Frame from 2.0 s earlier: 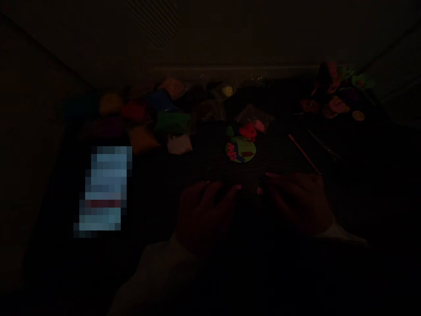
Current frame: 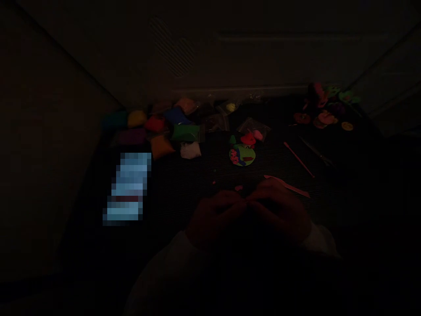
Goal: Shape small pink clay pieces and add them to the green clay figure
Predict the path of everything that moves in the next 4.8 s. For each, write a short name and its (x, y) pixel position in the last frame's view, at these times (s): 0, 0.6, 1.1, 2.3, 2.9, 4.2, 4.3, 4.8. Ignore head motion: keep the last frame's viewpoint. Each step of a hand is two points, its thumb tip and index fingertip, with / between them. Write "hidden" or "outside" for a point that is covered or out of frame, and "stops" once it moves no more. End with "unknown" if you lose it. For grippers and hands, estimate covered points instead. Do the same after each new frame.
left hand: (243, 205)/(248, 206) (241, 207)/(243, 208) (242, 208)/(243, 209) (242, 206)/(243, 204) (200, 195)/(199, 192) (203, 197)/(205, 194) (201, 196)/(202, 193) (199, 195)/(199, 193)
right hand: (253, 206)/(248, 200) (254, 207)/(248, 198) (253, 209)/(248, 202) (250, 207)/(247, 201) (230, 190)/(228, 187) (213, 197)/(210, 192) (217, 192)/(215, 187) (218, 185)/(216, 182)

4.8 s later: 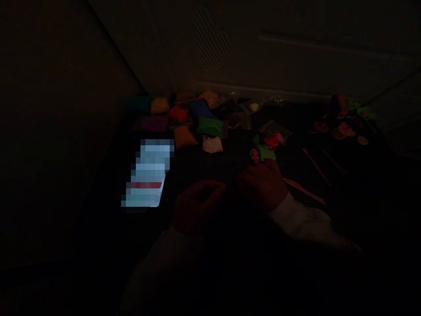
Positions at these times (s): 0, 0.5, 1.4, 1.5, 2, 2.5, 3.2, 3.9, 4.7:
left hand: (224, 188)/(222, 187) (227, 193)/(224, 186) (258, 189)/(256, 189) (260, 189)/(258, 185) (263, 188)/(257, 175) (254, 184)/(253, 194) (257, 185)/(253, 184) (260, 189)/(253, 169) (235, 187)/(237, 176)
right hand: (239, 181)/(236, 178) (245, 185)/(239, 178) (284, 191)/(278, 183) (284, 191)/(278, 183) (284, 190)/(278, 181) (283, 190)/(277, 182) (283, 190)/(277, 182) (267, 196)/(265, 190) (282, 196)/(276, 188)

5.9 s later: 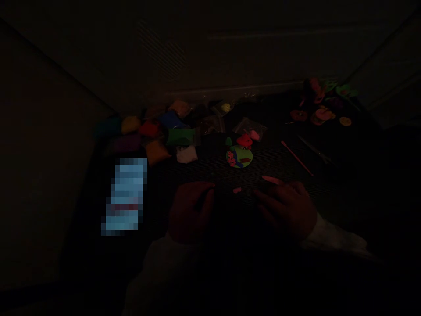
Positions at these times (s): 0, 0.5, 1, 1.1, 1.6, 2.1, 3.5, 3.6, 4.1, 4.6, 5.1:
right hand: (261, 208)/(254, 193) (261, 210)/(252, 196) (262, 209)/(253, 196) (262, 209)/(253, 196) (266, 202)/(256, 194) (264, 197)/(259, 189) (262, 205)/(256, 194) stops

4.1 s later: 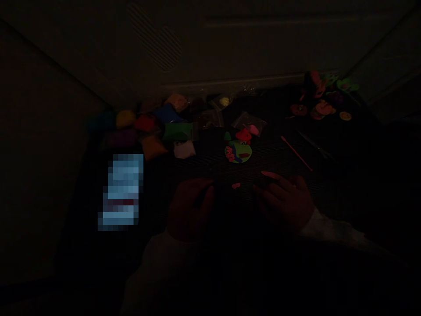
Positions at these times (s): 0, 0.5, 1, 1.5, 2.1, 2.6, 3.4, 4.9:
left hand: (210, 192)/(212, 182) (211, 193)/(213, 182) (211, 193)/(212, 182) (213, 194)/(214, 183) (213, 193)/(215, 183) (228, 201)/(234, 187) (230, 201)/(236, 185) (230, 200)/(238, 183)
right hand: (260, 200)/(255, 189) (261, 201)/(254, 188) (262, 201)/(254, 188) (265, 190)/(259, 184) (259, 188)/(256, 184) (245, 182)/(244, 180) (253, 189)/(245, 182) (253, 197)/(242, 186)

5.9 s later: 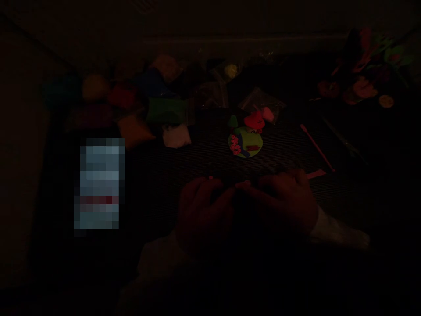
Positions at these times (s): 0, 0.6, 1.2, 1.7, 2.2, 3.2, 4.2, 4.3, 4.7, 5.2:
left hand: (226, 204)/(234, 189) (227, 203)/(237, 186) (228, 204)/(238, 187) (227, 205)/(236, 188) (228, 204)/(239, 187) (227, 204)/(237, 187) (230, 204)/(240, 186) (231, 204)/(241, 187) (234, 205)/(242, 187) (239, 205)/(249, 187)
right hand: (256, 200)/(242, 184) (255, 200)/(242, 185) (256, 199)/(243, 184) (257, 199)/(243, 185) (256, 199)/(245, 185) (255, 198)/(243, 185) (258, 199)/(246, 183) (259, 199)/(246, 183) (260, 199)/(248, 182) (262, 198)/(252, 182)

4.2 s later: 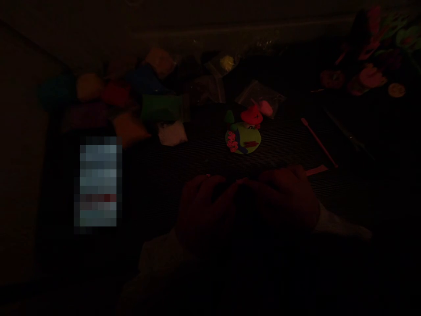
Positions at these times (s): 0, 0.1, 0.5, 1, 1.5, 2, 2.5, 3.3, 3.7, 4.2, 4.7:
small pink clay piece: (239, 181) (239, 181) (240, 181) (243, 180) (244, 180) (244, 180) (246, 180) (244, 184) (247, 183) (251, 184) (246, 187)
left hand: (227, 202)/(238, 184) (229, 202)/(238, 184) (231, 203)/(240, 185) (236, 203)/(246, 184) (233, 203)/(240, 187) (238, 203)/(247, 183) (241, 203)/(249, 185) (238, 204)/(245, 191) (243, 205)/(250, 188) (246, 208)/(255, 192) (246, 201)/(242, 194)
right hand: (256, 197)/(244, 181) (257, 197)/(244, 181) (258, 196)/(246, 180) (261, 196)/(250, 180) (261, 194)/(252, 180) (260, 194)/(251, 180) (261, 194)/(252, 180) (262, 193)/(255, 179) (263, 193)/(254, 178) (265, 191)/(257, 177) (273, 188)/(265, 175)

